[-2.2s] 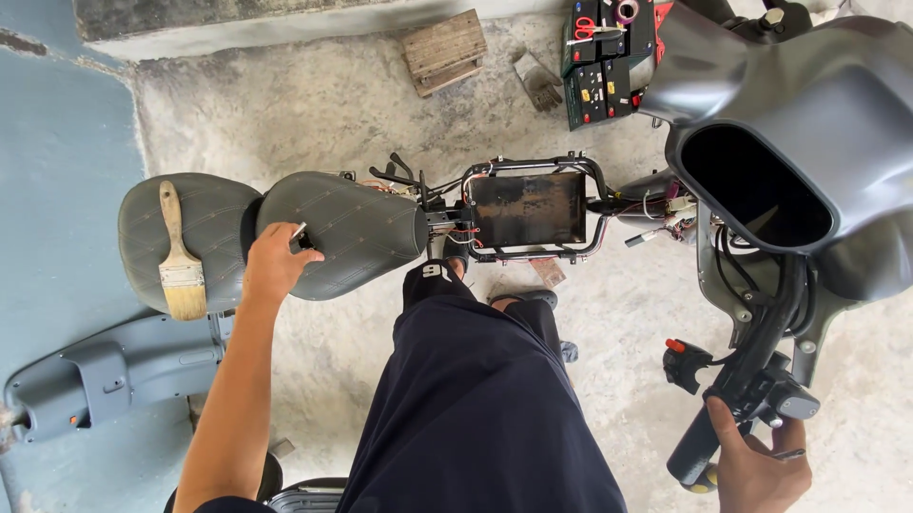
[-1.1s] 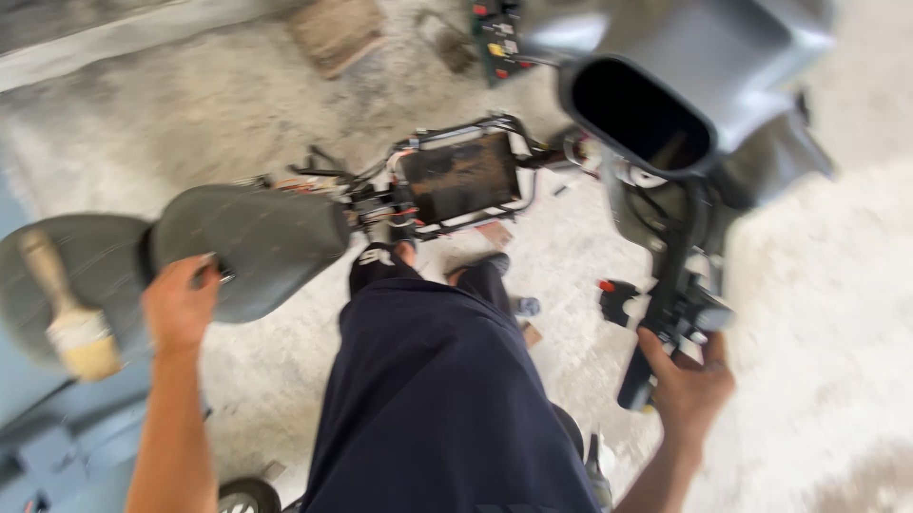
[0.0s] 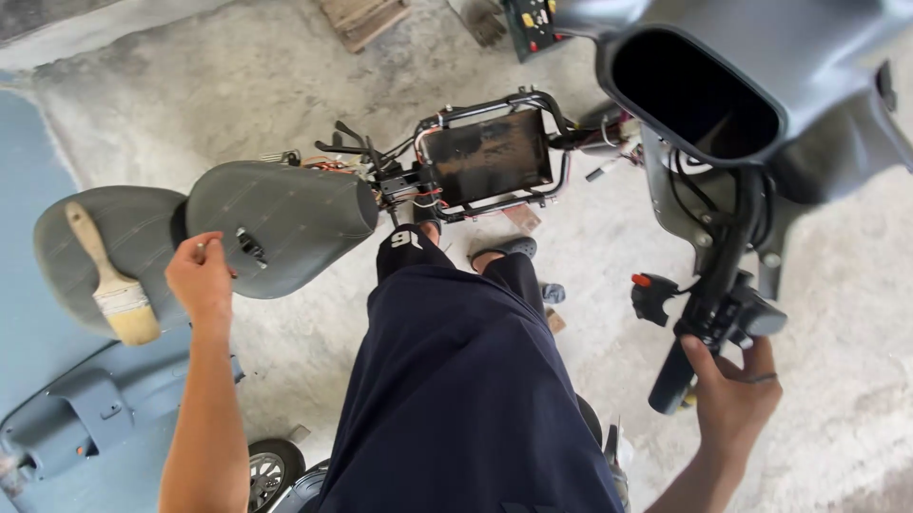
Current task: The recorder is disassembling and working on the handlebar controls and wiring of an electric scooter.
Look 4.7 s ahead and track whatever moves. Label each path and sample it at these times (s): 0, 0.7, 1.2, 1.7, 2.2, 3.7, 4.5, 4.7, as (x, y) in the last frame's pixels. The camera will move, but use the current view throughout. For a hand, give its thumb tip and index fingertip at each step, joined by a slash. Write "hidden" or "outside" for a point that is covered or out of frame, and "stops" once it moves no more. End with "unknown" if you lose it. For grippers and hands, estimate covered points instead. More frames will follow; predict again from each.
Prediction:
black brake master cylinder with lever: (753, 313) (735, 302) (735, 290) stops
yellow and black screwdriver: (689, 398) (675, 383) (680, 374) (503, 324) (339, 276) (163, 229) stops
long metal screwdriver bit: (762, 379) (742, 365) (757, 359) (568, 253) (353, 132) (270, 183) (232, 184) (232, 184)
black switch housing with red button: (652, 296) (652, 296) (652, 296) (652, 296) (652, 296) (652, 296) (633, 264) (648, 270)
scooter handlebar with grey cowl: (742, 57) (742, 57) (742, 57) (742, 57) (742, 57) (742, 57) (742, 57) (892, 3)
left hand: (214, 242)/(219, 236) (230, 244)/(222, 250) (219, 248)/(213, 243) (277, 225)/(286, 230) (297, 302)/(286, 259) (273, 193)/(271, 174) (612, 282)/(641, 243) (658, 306)/(664, 279)
right hand: (686, 336)/(731, 318) (675, 324)/(720, 304) (702, 322)/(729, 301) unknown

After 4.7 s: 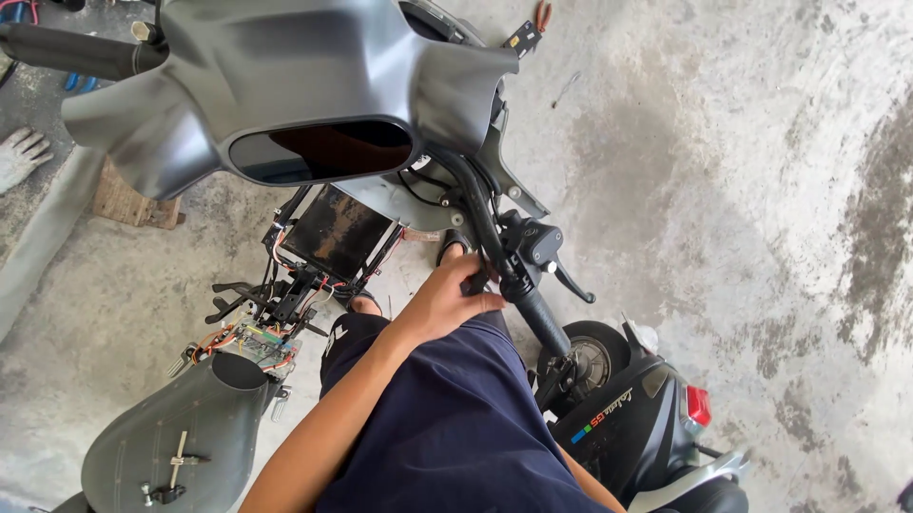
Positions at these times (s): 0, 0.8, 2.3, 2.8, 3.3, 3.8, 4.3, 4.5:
black brake master cylinder with lever: (535, 242) (535, 242) (590, 181) (591, 180) (588, 188) (584, 185) (576, 182) (571, 183)
black switch housing with red button: (476, 281) (379, 185) stops
scooter handlebar with grey cowl: (307, 86) (322, 85) (380, 61) (378, 73) (378, 81) (370, 89) (356, 90) (345, 90)
left hand: (504, 305)/(498, 271) (445, 238)/(418, 206) (583, 237)/(544, 225) (585, 233)/(550, 213) (587, 232)/(553, 223) (585, 236)/(550, 223) (577, 236)/(541, 217) (567, 238)/(532, 215)
right hand: (526, 366)/(520, 358) (674, 188)/(646, 202) (609, 177)/(568, 161) (613, 170)/(560, 165) (623, 180)/(551, 174) (608, 180)/(553, 167) (596, 186)/(553, 166) (579, 189)/(556, 161)

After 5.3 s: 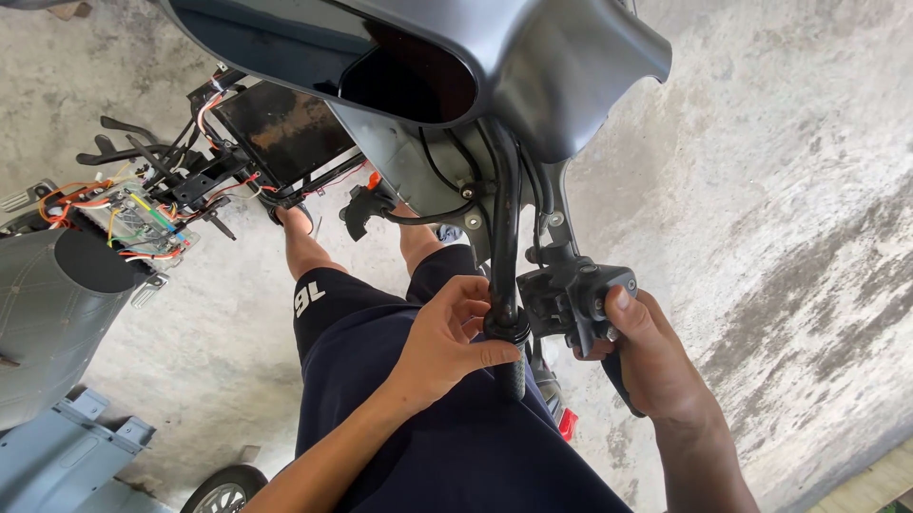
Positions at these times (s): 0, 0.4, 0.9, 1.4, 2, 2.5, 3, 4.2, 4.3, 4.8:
black brake master cylinder with lever: (578, 299) (582, 294) (586, 284) (581, 280) (597, 293) (621, 295) (608, 295) (610, 301) (612, 301) (603, 294)
scooter handlebar with grey cowl: (414, 36) (447, 30) (448, 21) (450, 7) outside (463, 5) outside stops
left hand: (516, 356)/(501, 295) (526, 351)/(512, 287) (516, 345)/(514, 285) (517, 339)/(502, 278) (516, 343)/(505, 279) (517, 345)/(508, 279) (496, 339)/(455, 267) (515, 303)/(572, 232) (516, 303)/(574, 231) (505, 290)/(564, 226)
right hand: (620, 292)/(567, 302) (650, 271)/(577, 284) (661, 253)/(572, 267) (654, 257)/(566, 263) (674, 272)/(579, 258) (710, 269)/(585, 265) (701, 267)/(586, 258) (695, 260)/(599, 273) stops

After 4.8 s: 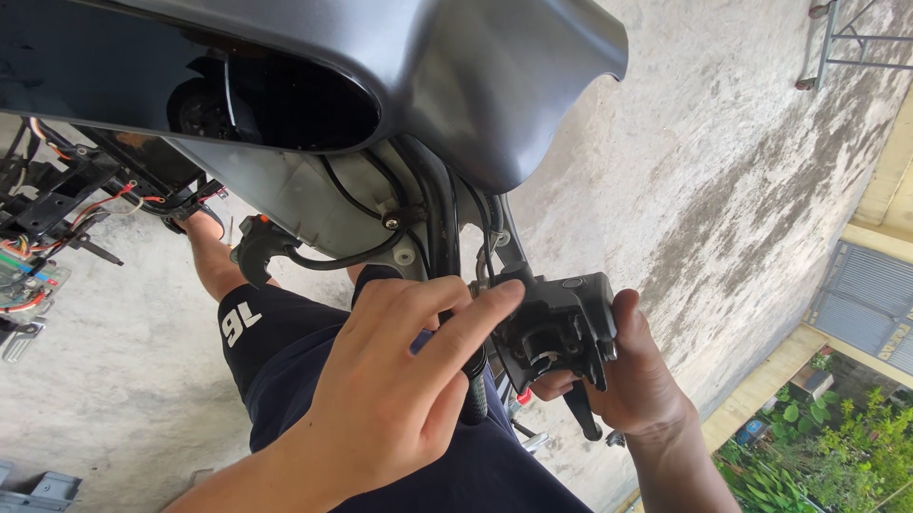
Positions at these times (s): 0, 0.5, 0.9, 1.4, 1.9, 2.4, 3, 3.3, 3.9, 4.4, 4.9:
black brake master cylinder with lever: (556, 329) (542, 337) (539, 327) (533, 303) (529, 299) (526, 297) (531, 300) stops
left hand: (457, 358)/(514, 298) (389, 368)/(393, 348) (364, 373)/(371, 350) (374, 380)/(386, 361) (317, 325)/(301, 328) (355, 334)/(309, 327) (352, 330)/(319, 321) (360, 329)/(323, 317) (357, 338)/(331, 319) (360, 336)/(330, 321) (350, 309)/(317, 294)
right hand: (637, 294)/(548, 304) (620, 320)/(513, 304) (627, 316)/(497, 311) (599, 286)/(501, 285) (597, 283)/(510, 291) (590, 281)/(507, 291) (597, 286)/(507, 294) (599, 290)/(509, 291) (601, 286)/(513, 286) (610, 280)/(522, 284) (607, 270)/(526, 286)

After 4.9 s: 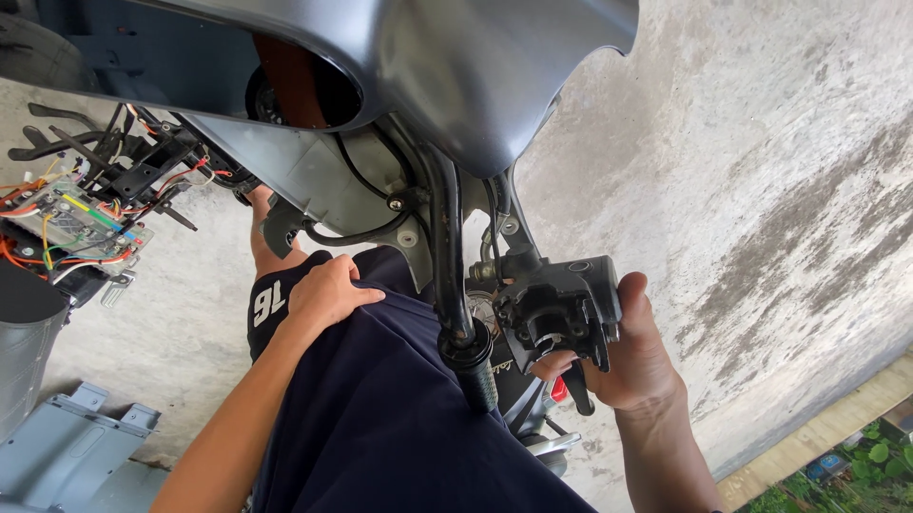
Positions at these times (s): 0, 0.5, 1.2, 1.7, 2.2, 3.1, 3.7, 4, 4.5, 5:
black brake master cylinder with lever: (559, 306) (568, 303) (559, 309) (563, 333) (586, 380) (583, 293) (500, 135) (518, 147) (517, 167) (530, 172)
left hand: (381, 295)/(351, 278) (388, 297)/(360, 280) (391, 296)/(364, 280) (393, 296)/(367, 280) (387, 288)/(374, 275) (393, 282)/(370, 267) (412, 298)/(394, 296) (415, 305)/(400, 306) stops
right hand: (645, 279)/(550, 290) (654, 272)/(552, 289) (629, 312)/(541, 279) (632, 359)/(529, 284) (655, 432)/(540, 316) (711, 234)/(509, 310) (604, 52)/(426, 213) (624, 77)/(455, 226) (607, 116)/(455, 237) (615, 123)/(469, 241)

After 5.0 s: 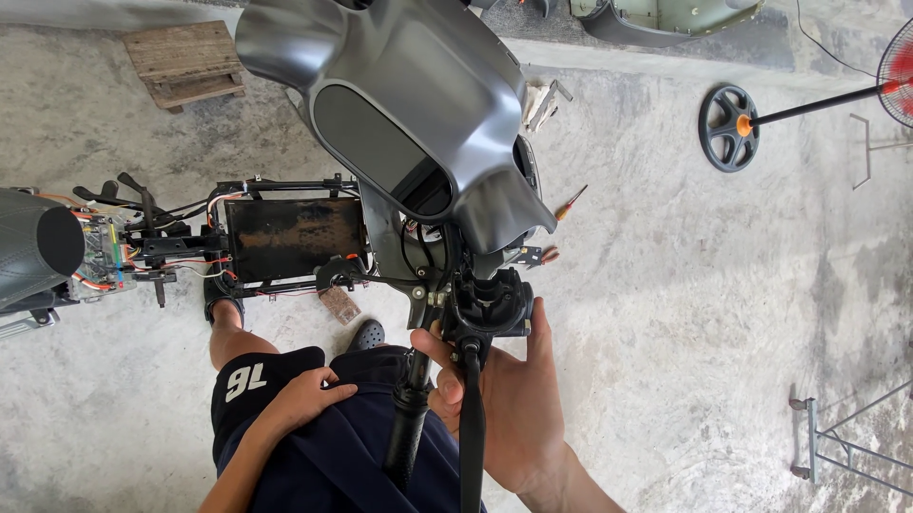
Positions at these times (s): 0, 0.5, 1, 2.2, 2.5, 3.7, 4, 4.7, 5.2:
black brake master cylinder with lever: (489, 306) (486, 303) (485, 304) (485, 305) (490, 304) (501, 363) (513, 385) (512, 412) (547, 341)
left hand: (354, 389)/(337, 388) (356, 390)/(339, 389) (350, 383)/(335, 385) (356, 380)/(347, 374) (356, 382)/(344, 372) (353, 351)/(342, 330) (392, 352)/(394, 327) (527, 447)/(532, 366) (534, 407)/(527, 325)
right hand: (542, 304)/(439, 327) (541, 302)/(437, 324) (540, 305)/(437, 328) (540, 306)/(437, 330) (544, 305)/(442, 327) (563, 352)/(464, 365) (580, 371)/(472, 375) (578, 406)/(486, 415) (601, 344)/(496, 370)

